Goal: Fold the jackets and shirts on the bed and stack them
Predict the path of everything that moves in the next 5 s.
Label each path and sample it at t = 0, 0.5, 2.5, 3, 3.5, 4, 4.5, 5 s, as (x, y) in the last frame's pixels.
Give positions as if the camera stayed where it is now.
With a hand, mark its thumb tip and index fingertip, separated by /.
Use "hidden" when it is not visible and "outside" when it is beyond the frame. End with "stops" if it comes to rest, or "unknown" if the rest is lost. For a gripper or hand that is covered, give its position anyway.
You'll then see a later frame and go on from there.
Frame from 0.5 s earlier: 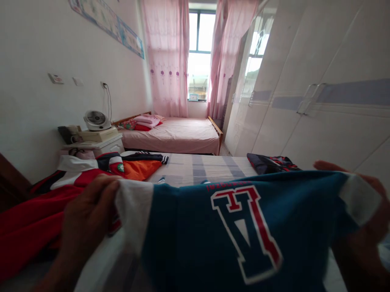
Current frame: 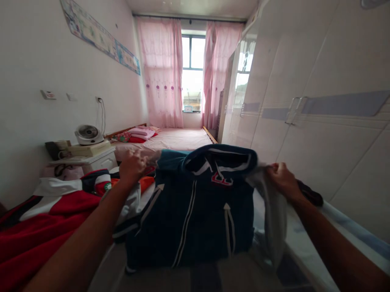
teal varsity jacket with grey sleeves: (198, 211) (195, 218) (199, 253) (192, 229) (212, 154) (210, 206) (211, 213) (212, 216)
right hand: (271, 167)/(273, 165) (249, 241)/(244, 221) (245, 196)/(243, 194) (241, 165)/(239, 167) unknown

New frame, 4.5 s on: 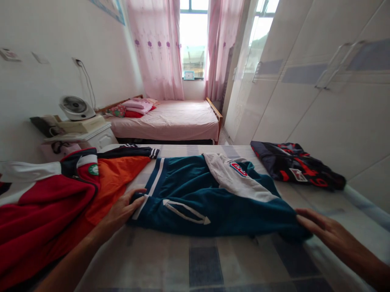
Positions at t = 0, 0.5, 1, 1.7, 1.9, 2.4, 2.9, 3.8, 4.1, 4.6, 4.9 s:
teal varsity jacket with grey sleeves: (213, 199) (215, 199) (209, 205) (210, 208) (210, 207) (210, 208) (211, 205) (211, 206) stops
left hand: (148, 196)/(148, 192) (155, 181)/(149, 179) (144, 186)/(140, 190) (171, 170)/(172, 172) (166, 162)/(167, 164) (173, 163)/(175, 158) (217, 177)/(209, 167) (176, 179)/(169, 172) (188, 182)/(188, 177) (122, 214)/(124, 208) (122, 211)/(116, 192)
right hand: (296, 218)/(289, 215) (258, 172)/(261, 172) (263, 170)/(260, 166) (231, 169)/(233, 172) (238, 165)/(237, 168) (211, 196)/(199, 192) (253, 228)/(243, 204) (262, 221)/(250, 208) (262, 220)/(250, 208) (271, 217)/(259, 204) (262, 222)/(251, 210)

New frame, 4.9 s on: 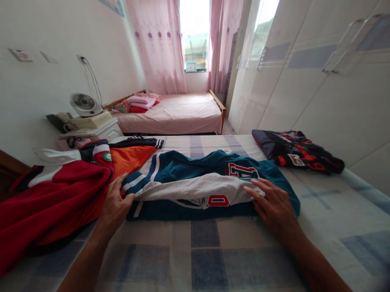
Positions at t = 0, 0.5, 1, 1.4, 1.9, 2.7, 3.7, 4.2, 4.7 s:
teal varsity jacket with grey sleeves: (210, 187) (203, 185) (205, 187) (206, 187) (209, 188) (201, 183) (204, 184) (204, 181) (204, 178)
left hand: (134, 188)/(128, 174) (132, 170)/(131, 167) (137, 184)/(135, 171) (144, 184)/(145, 174) (216, 199)/(225, 193) (223, 211)/(229, 196) stops
right hand: (257, 197)/(246, 188) (269, 185)/(262, 179) (267, 189)/(263, 186) (268, 189)/(261, 185) (228, 154)/(223, 148) (194, 148)/(195, 151) (217, 136)/(219, 135) unknown

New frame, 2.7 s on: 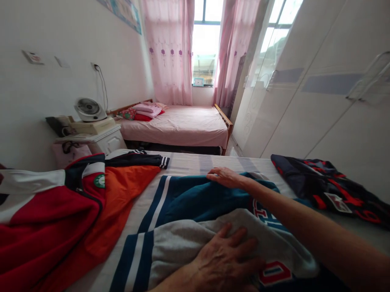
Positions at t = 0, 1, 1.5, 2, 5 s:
teal varsity jacket with grey sleeves: (219, 231) (222, 230) (224, 228) (223, 222) (240, 289)
left hand: outside/(266, 265) outside/(266, 263) outside/(266, 263) outside/(265, 263) (122, 287)/(121, 256)
right hand: (208, 175)/(208, 177) (234, 160)/(235, 159) unknown

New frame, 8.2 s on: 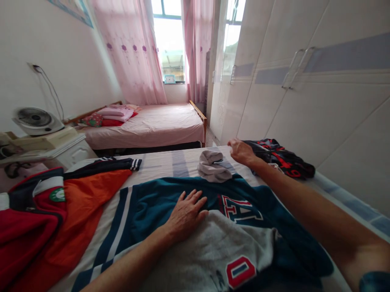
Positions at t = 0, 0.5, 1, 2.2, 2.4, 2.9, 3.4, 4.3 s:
teal varsity jacket with grey sleeves: (204, 231) (202, 227) (203, 228) (199, 223) (199, 223) (196, 229) (192, 247) (193, 249)
left hand: (208, 211)/(209, 199) (216, 223)/(221, 207) (217, 223)/(221, 206) (212, 216)/(215, 201) (180, 193)/(185, 185) (132, 195)/(143, 184) (117, 228)/(125, 228) (118, 223)/(128, 216)
right hand: (232, 150)/(227, 145) (234, 157)/(233, 160) (234, 165)/(233, 166) (228, 197)/(222, 191) (234, 190)/(227, 184) (218, 167)/(219, 158) (244, 192)/(242, 190) (237, 183)/(235, 176)

